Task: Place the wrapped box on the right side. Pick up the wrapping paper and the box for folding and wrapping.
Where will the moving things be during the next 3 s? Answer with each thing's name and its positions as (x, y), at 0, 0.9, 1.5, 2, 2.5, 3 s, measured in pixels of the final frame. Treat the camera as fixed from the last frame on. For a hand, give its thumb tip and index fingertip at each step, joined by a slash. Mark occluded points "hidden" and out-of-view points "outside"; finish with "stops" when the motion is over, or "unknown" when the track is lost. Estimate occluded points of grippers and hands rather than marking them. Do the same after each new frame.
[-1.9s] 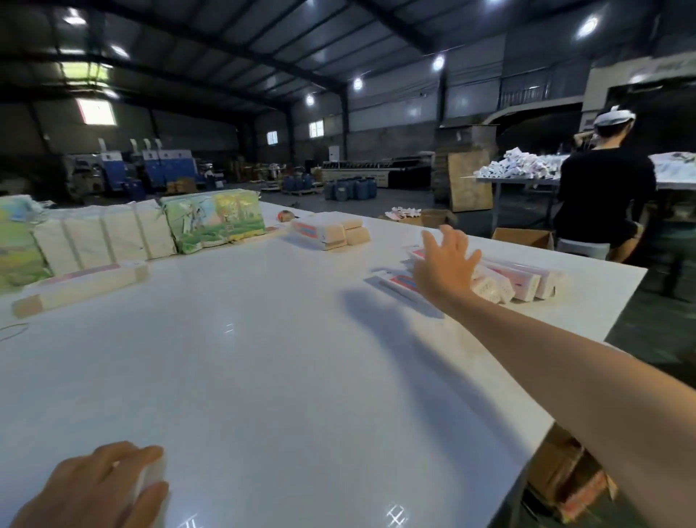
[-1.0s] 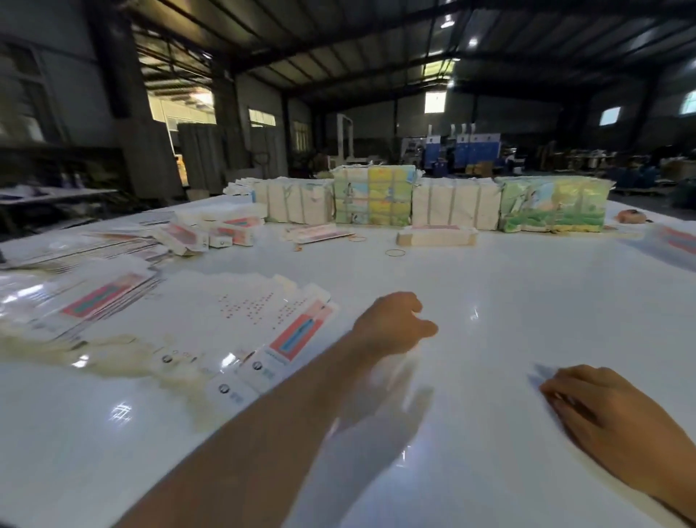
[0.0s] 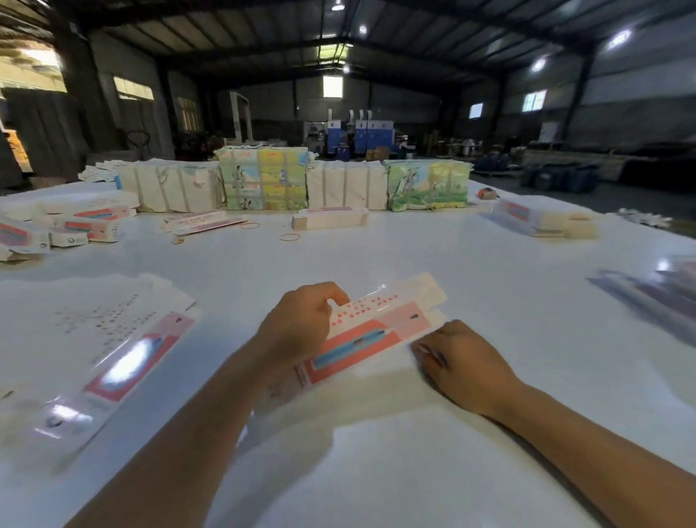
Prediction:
pink and white toothbrush box: (346, 344) (359, 323) (360, 326) (369, 332) (353, 323) (351, 327)
left hand: (331, 295)/(347, 301) (387, 340)/(368, 289) (394, 345)/(374, 312) (405, 348)/(379, 315) (384, 334)/(358, 303) (390, 332)/(360, 289)
right hand: (420, 349)/(412, 343) (450, 302)/(438, 312) (433, 303)/(441, 268) (433, 306)/(419, 305) (416, 288)/(414, 290) (420, 298)/(407, 288)

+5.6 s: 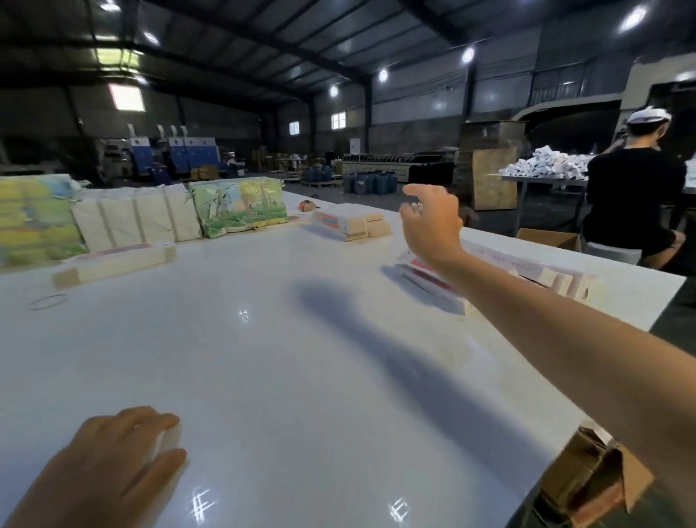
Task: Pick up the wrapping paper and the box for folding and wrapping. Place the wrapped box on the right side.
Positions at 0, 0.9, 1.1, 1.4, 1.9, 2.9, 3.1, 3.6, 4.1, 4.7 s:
pink and white toothbrush box: hidden outside outside outside (88, 480) (96, 444) (78, 445) (81, 453) (92, 460) (87, 464)
left hand: (174, 466)/(170, 449) outside outside outside (99, 394)/(124, 397) (188, 430)/(143, 377) (176, 427)/(125, 390) (191, 423)/(142, 390) (204, 427)/(148, 400) (201, 421)/(145, 398)
right hand: (407, 202)/(403, 188) (217, 409)/(228, 422) (225, 416)/(229, 424) (226, 419)/(223, 429) (228, 392)/(226, 394) (246, 367)/(231, 375) (251, 340)/(244, 348) (222, 359)/(215, 325) (221, 365)/(200, 371) (201, 373)/(195, 376)

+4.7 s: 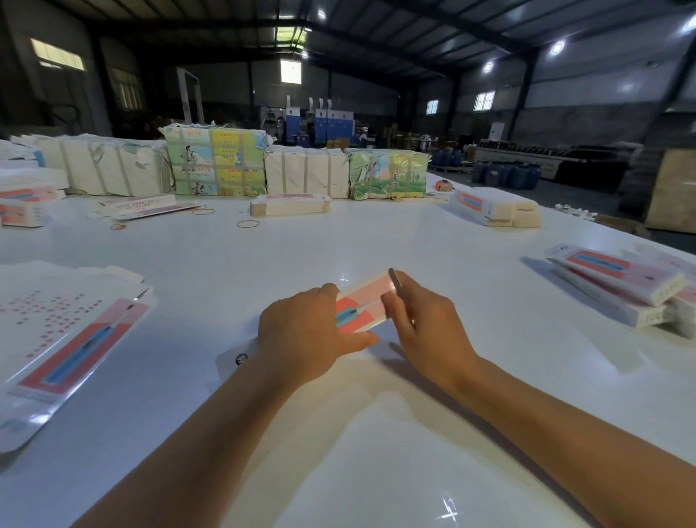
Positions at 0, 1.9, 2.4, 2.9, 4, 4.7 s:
pink and white toothbrush box: (326, 321) (319, 312) outside (657, 260) stops
pink and white toothbrush box: (71, 351) hidden hidden hidden (57, 367) (336, 327)
left hand: (377, 329)/(336, 300) (358, 327)/(331, 279) unknown
right hand: (386, 292)/(377, 295) (375, 331)/(370, 280) outside (503, 225)/(489, 218) (416, 335)/(401, 332) (414, 325)/(406, 326)

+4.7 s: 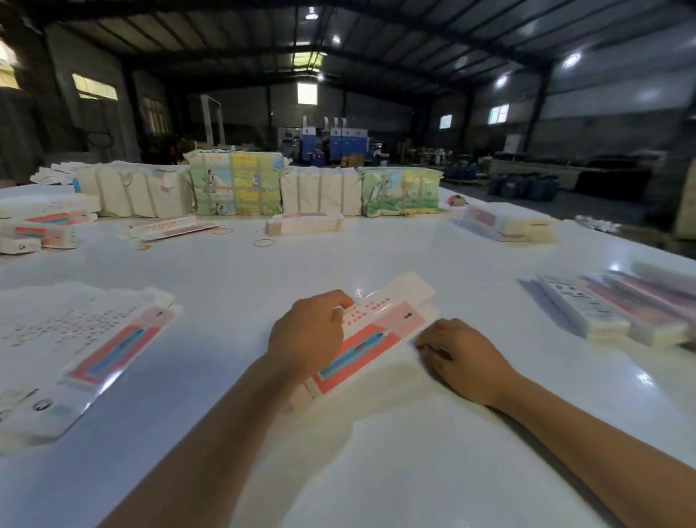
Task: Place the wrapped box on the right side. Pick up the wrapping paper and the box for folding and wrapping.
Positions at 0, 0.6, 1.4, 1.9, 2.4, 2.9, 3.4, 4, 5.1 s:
pink and white toothbrush box: (346, 348) (365, 345) (359, 328) (338, 308) (331, 317) (336, 325) (328, 328) (317, 319) (284, 338)
left hand: (343, 309)/(352, 301) (407, 359)/(374, 303) (388, 345)/(362, 299) (370, 310)/(335, 281) (360, 326)/(336, 297) (372, 328)/(343, 302) (368, 329)/(347, 295) (355, 326)/(332, 276) (387, 308)/(348, 275)
right hand: (424, 346)/(416, 347) (433, 327)/(430, 354) (445, 308)/(437, 318) (391, 268)/(383, 263) (391, 291)/(433, 255) (396, 284)/(389, 275) (399, 284)/(394, 265) (398, 276)/(382, 264) (372, 294)/(360, 278)

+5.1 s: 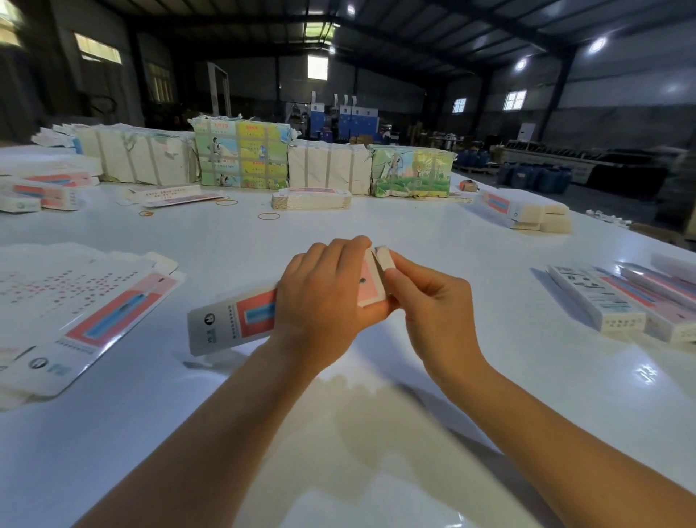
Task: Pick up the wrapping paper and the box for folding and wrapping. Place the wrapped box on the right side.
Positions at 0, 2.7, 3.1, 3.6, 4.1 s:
pink and white toothbrush box: (294, 305) (648, 289) stops
left hand: (401, 284)/(360, 248) (366, 327)/(366, 319) (352, 316)/(351, 305) (143, 334)/(78, 297) (120, 300)/(92, 282)
right hand: (385, 269)/(375, 249) (448, 253)/(436, 246) (387, 327)/(377, 329) (390, 339)/(385, 340) (392, 341)/(387, 346)

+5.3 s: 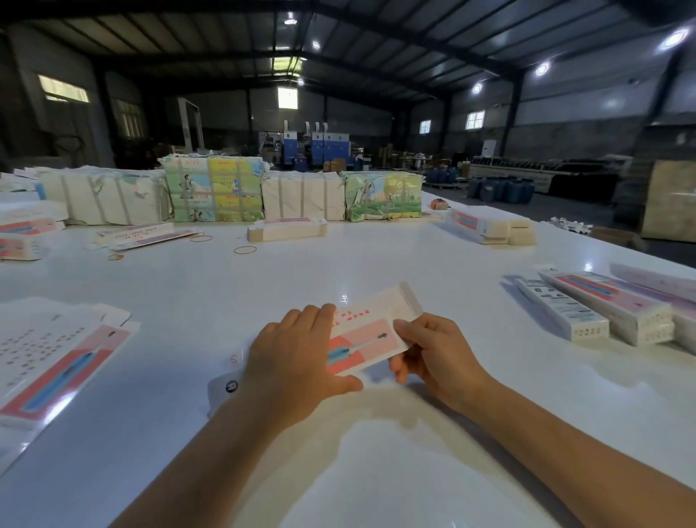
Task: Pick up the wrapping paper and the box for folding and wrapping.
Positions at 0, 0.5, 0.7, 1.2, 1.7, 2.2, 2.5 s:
left hand: (363, 371)/(336, 303) (367, 350)/(330, 313) (371, 359)/(337, 308) (387, 357)/(341, 310) (377, 352)/(335, 305) stops
right hand: (395, 321)/(387, 339) (386, 311)/(379, 298) (387, 307)/(395, 272) (396, 294)/(392, 294) (382, 307)/(386, 265) (395, 306)/(384, 293) (397, 298)/(385, 292)

